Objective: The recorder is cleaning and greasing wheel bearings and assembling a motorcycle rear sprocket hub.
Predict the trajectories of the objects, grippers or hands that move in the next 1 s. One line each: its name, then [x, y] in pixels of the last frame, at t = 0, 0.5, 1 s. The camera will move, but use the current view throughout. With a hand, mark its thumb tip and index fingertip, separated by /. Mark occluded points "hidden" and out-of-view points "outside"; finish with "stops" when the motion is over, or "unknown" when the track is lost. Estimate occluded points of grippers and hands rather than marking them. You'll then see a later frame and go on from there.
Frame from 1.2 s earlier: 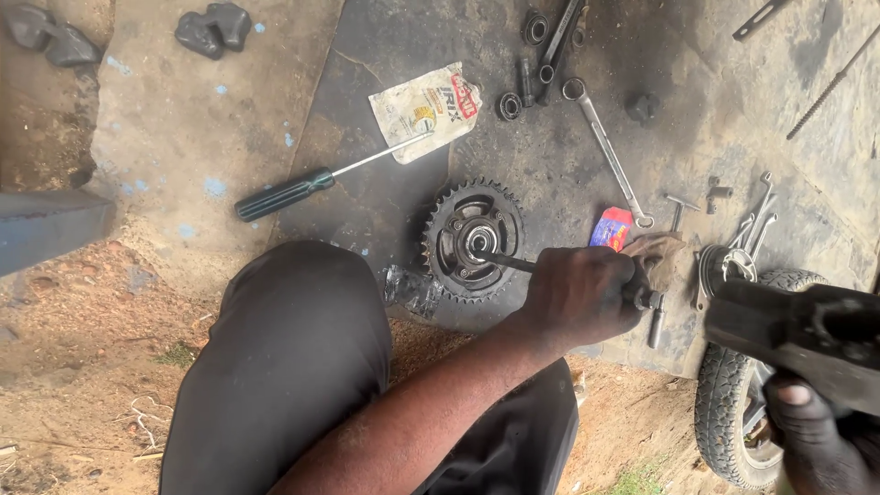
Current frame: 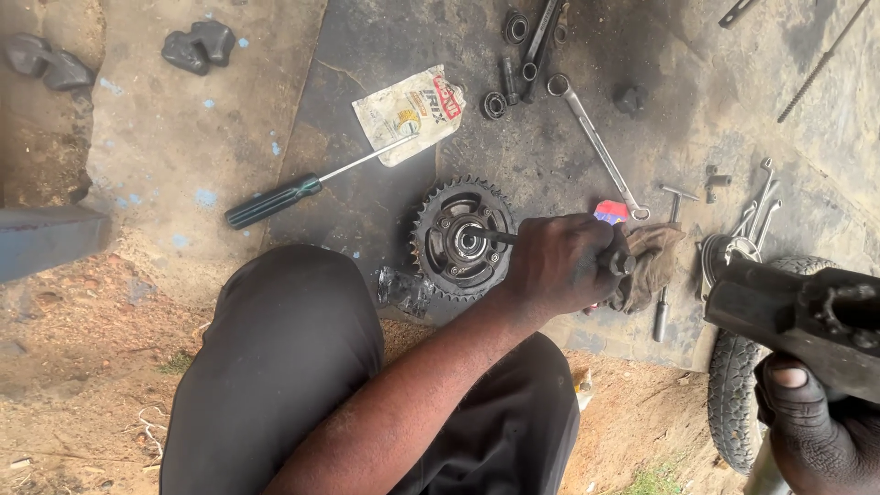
long steel punch rod: [547, 247] [524, 155] [322, 61]
heavy steel hammer: [797, 330] [675, 329] [573, 423]
left hand: [618, 251]/[606, 255] [583, 142]/[548, 141] [426, 57]/outside
right hand: [770, 362]/[790, 324] [643, 350]/[670, 335] [576, 434]/[586, 445]

